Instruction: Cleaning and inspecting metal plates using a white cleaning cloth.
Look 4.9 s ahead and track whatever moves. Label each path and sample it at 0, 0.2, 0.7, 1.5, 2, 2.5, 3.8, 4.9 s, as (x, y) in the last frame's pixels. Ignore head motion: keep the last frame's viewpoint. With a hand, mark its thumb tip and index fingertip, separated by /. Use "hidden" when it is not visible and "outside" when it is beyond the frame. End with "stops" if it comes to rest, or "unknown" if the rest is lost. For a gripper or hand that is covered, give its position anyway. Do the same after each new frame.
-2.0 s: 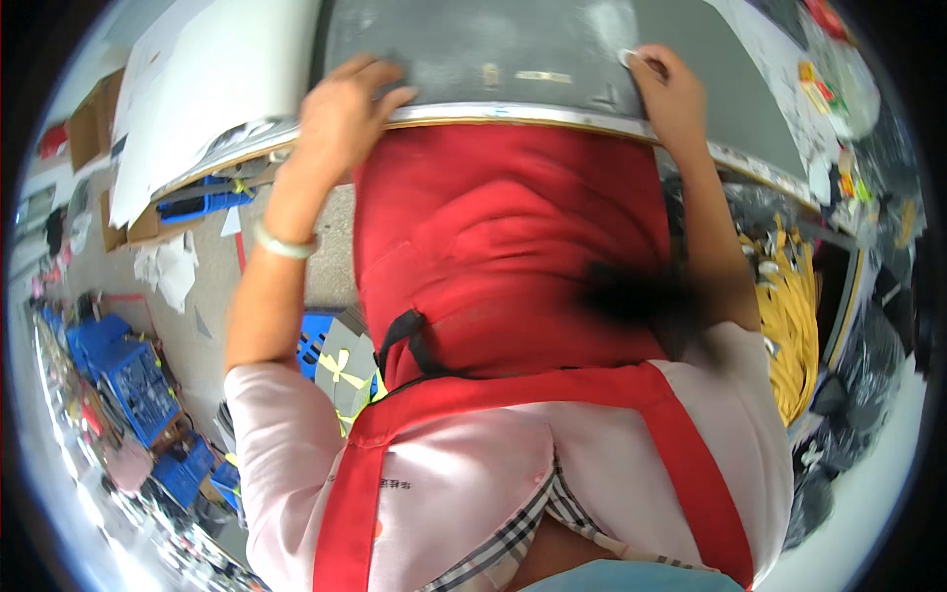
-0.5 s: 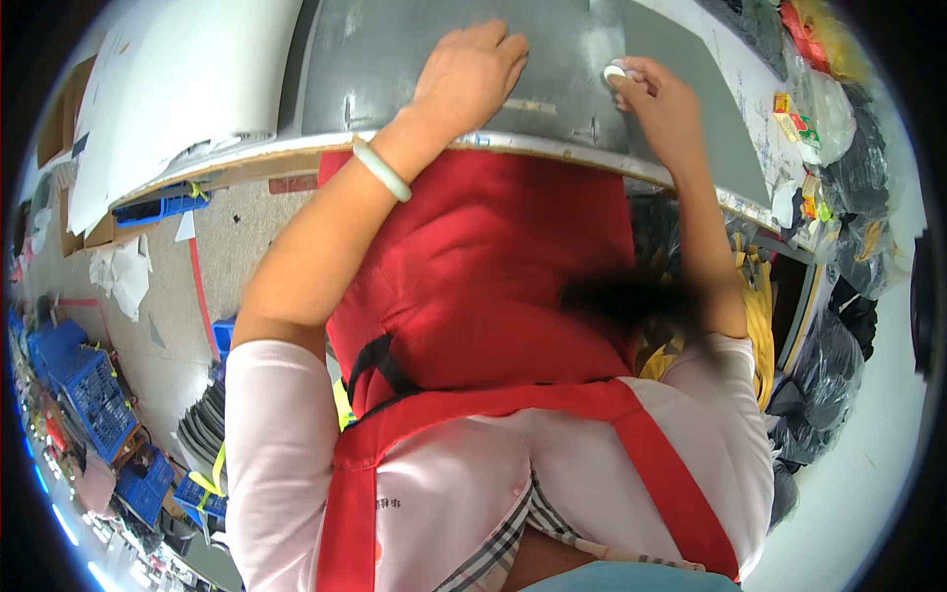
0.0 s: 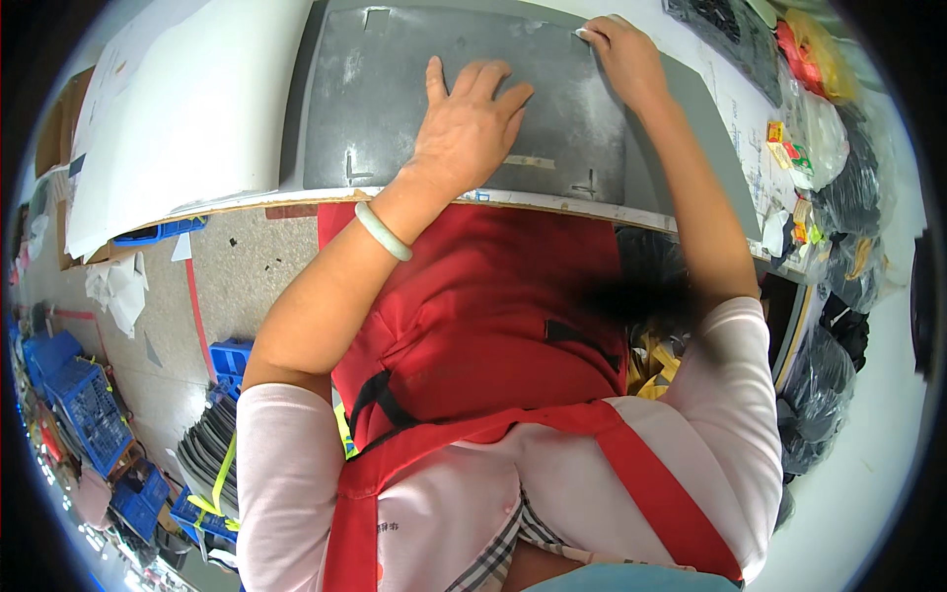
gray slotted template plate: (465, 96) (465, 96) (465, 96) (465, 96) (465, 96) (465, 96) (465, 96) (572, 68)
small round white chalk: (583, 34) (593, 35) (590, 16) (396, 4) (393, 24) (368, 154) (630, 69) (737, 77)
gray sheet with white backing: (684, 133) (684, 133) (684, 133) (684, 133) (684, 133) (684, 133) (684, 133) (546, 162)
left hand: (516, 112)/(526, 88) (519, 111)/(529, 87) (523, 108)/(531, 84) (534, 114)/(532, 84) (537, 114)/(534, 89) (540, 120)/(535, 90) (524, 105)/(527, 79) (519, 175)/(516, 154)
right hand: (586, 31)/(591, 28) (594, 33)/(601, 30) (583, 15)/(590, 16) outside (396, 16)/(401, 20) (362, 147)/(371, 142) (628, 68)/(630, 69) (735, 89)/(731, 80)

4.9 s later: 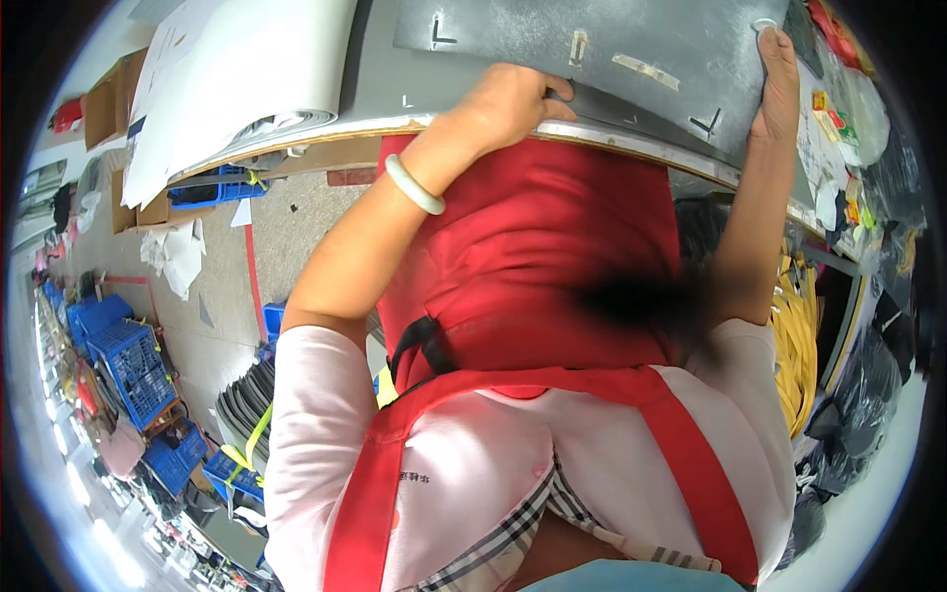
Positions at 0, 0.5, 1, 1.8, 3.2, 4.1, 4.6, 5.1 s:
gray slotted template plate: (607, 18) outside outside (561, 37) (524, 60) (516, 52) stops
small round white chalk: (764, 27) (791, 38) (848, 94) (696, 42) (672, 47) (662, 49) (655, 51) (657, 80)
gray sheet with white backing: (592, 104) (460, 67) (306, 30) (254, 68) stops
left hand: (567, 115)/(564, 98) (667, 29)/(670, 17) (173, 68)/(174, 73) (254, 65)/(249, 47) (435, 115)/(426, 100) (430, 116)/(422, 101) (430, 114)/(424, 100) (506, 81)/(503, 74)
right hand: (763, 38)/(760, 30) (786, 43)/(780, 31) (838, 95)/(826, 79) (692, 42)/(692, 44) (679, 49)/(676, 47) (658, 47)/(666, 57) (657, 57)/(665, 64) (652, 86)/(660, 84)

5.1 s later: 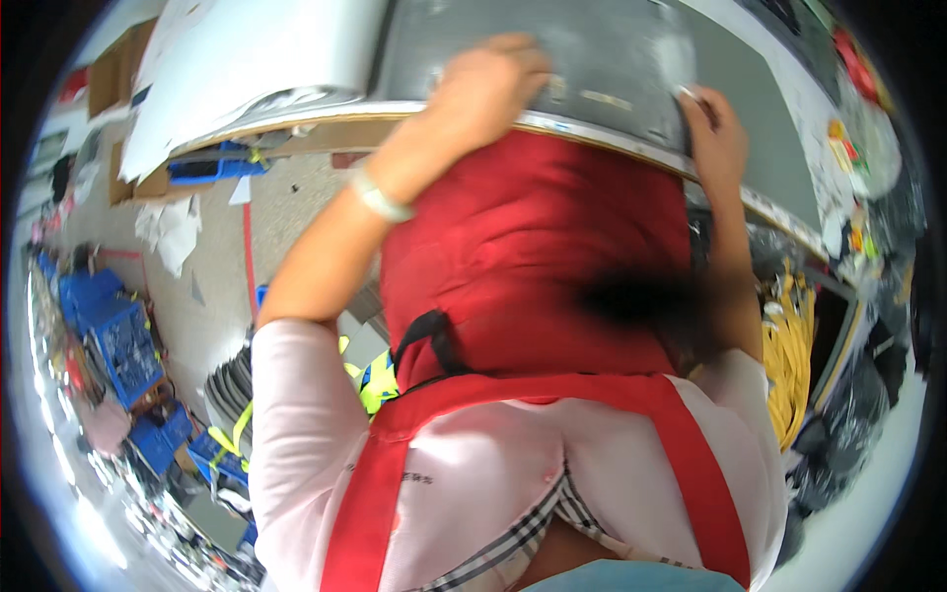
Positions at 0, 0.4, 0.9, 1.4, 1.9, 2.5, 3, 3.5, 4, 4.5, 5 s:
small round white chalk: (685, 93) (674, 106) (653, 131) (672, 134) (681, 32) (669, 11) outside outside outside (465, 29) (458, 92)
left hand: (540, 78)/(536, 70) (568, 57)/(576, 47) (578, 50)/(580, 29) (576, 48)/(578, 28) (577, 57)/(585, 37) (576, 55)/(586, 36) (574, 58)/(585, 35) (583, 65)/(593, 36) (589, 68)/(592, 41) (591, 73)/(592, 46) (602, 73)/(600, 32)
right hand: (680, 99)/(687, 97) (679, 110)/(679, 107) (662, 132)/(663, 126) (669, 133)/(675, 135) (680, 30)/(683, 33) (668, 9)/(674, 8) outside outside outside (460, 13)/(473, 18) (453, 85)/(468, 75)

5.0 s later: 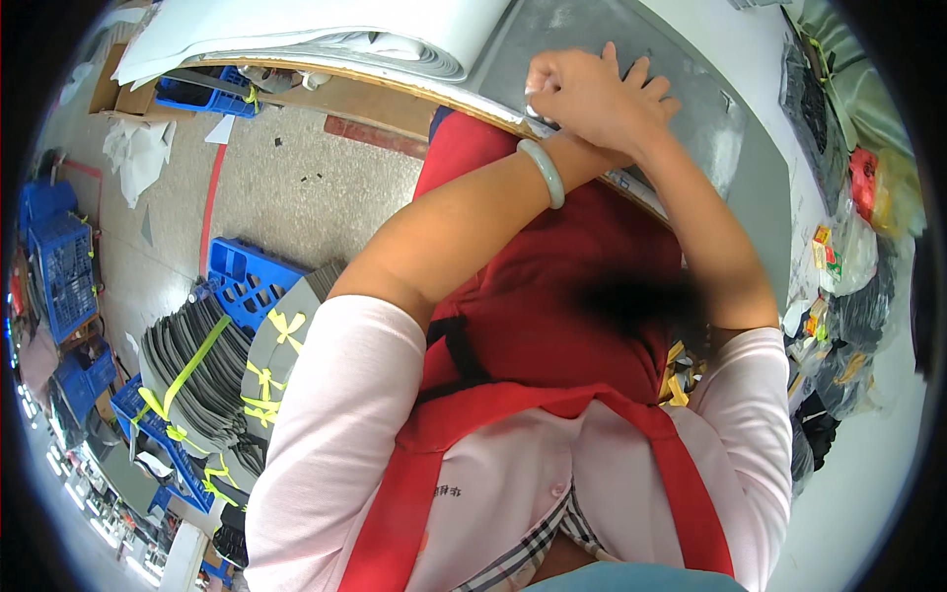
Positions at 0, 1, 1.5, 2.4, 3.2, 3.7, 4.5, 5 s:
gray slotted template plate: (618, 81) (618, 81) (623, 94) (720, 86) (731, 60) (628, 90) (619, 101) (616, 102)
small round white chalk: (533, 108) (739, 133) (722, 128) (813, 167) (844, 204) (742, 131) (733, 153) (735, 158)
gray sheet with white backing: (764, 192) (764, 192) (764, 192) (576, 104) outside outside outside outside
left hand: (661, 140)/(673, 103) (655, 121)/(670, 103) (655, 114)/(672, 103) (676, 206)/(685, 204) outside outside (545, 131)/(545, 108) (545, 128)/(544, 110)
right hand: (533, 100)/(547, 95) (738, 132)/(741, 134) (723, 133)/(720, 129) (811, 168)/(799, 149) (841, 209)/(826, 181) (744, 135)/(737, 131) (736, 157)/(735, 154) (741, 164)/(736, 157)

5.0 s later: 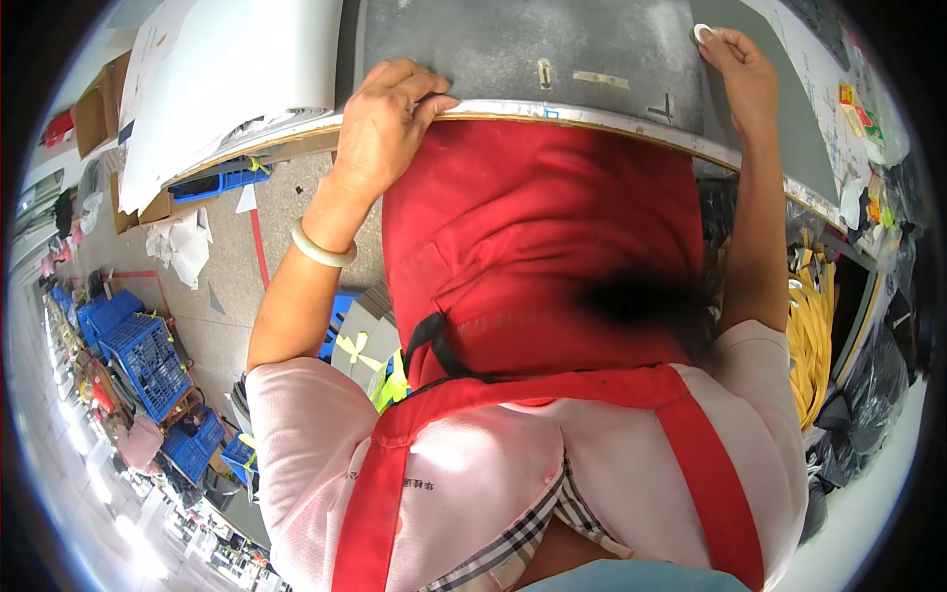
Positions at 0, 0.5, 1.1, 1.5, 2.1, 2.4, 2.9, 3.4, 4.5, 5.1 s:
small round white chalk: (703, 33) (691, 32) (699, 54) (674, 104) (679, 104) (673, 106) outside outside outside outside
left hand: (448, 101)/(439, 85) (440, 104)/(433, 91) (546, 81)/(547, 68) (591, 47)/(588, 41) (592, 46)/(596, 22) (590, 45)/(594, 21) (589, 50)/(596, 21) (589, 51)/(594, 23) (606, 52)/(602, 20) (608, 50)/(600, 25)
right hand: (711, 35)/(705, 31) (698, 35)/(696, 39) (700, 55)/(696, 53) (680, 105)/(681, 101) (674, 111)/(679, 105) (673, 105)/(677, 98) outside outside outside outside

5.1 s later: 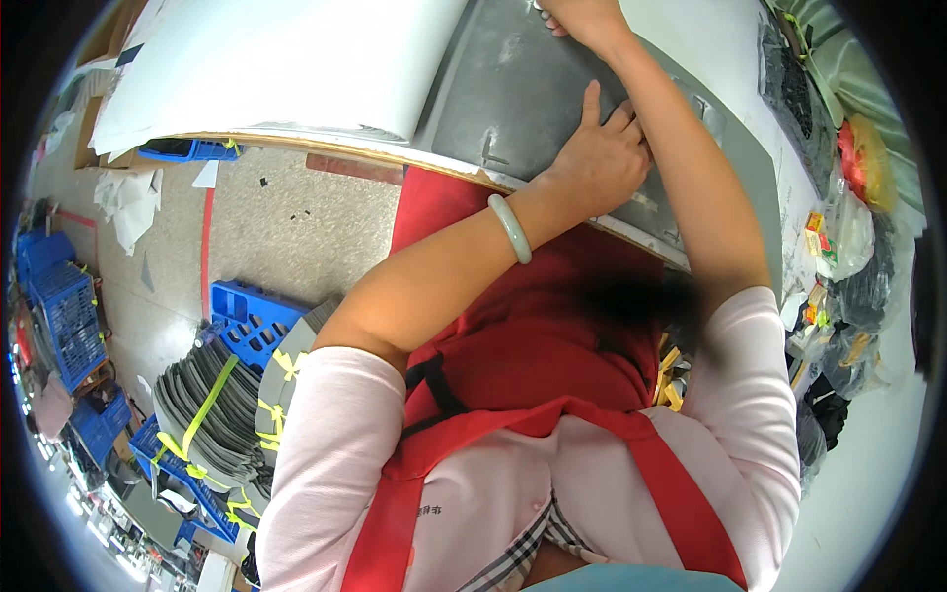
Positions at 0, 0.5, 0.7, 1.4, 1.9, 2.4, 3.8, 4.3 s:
gray slotted template plate: (570, 104) (570, 104) (570, 104) (570, 104) (570, 104) (597, 111) (695, 77) (746, 98)
small round white chalk: (542, 10) (509, 121) (497, 139) (486, 146) (722, 146) (711, 137) (818, 169) (834, 216)
gray sheet with white backing: (749, 178) (749, 178) (749, 178) (749, 178) (749, 178) (749, 178) (540, 129) (371, 2)
left hand: (643, 164)/(644, 138) (648, 171)/(656, 140) (645, 175)/(651, 139) (641, 160)/(651, 133) (654, 162)/(660, 136) (648, 167)/(669, 149) (735, 162)/(734, 154) outside
right hand: outside (506, 106)/(513, 111) (495, 133)/(503, 134) (492, 147)/(499, 142) (717, 139)/(718, 138) (715, 142)/(710, 133) (810, 168)/(793, 140) (823, 197)/(801, 162)

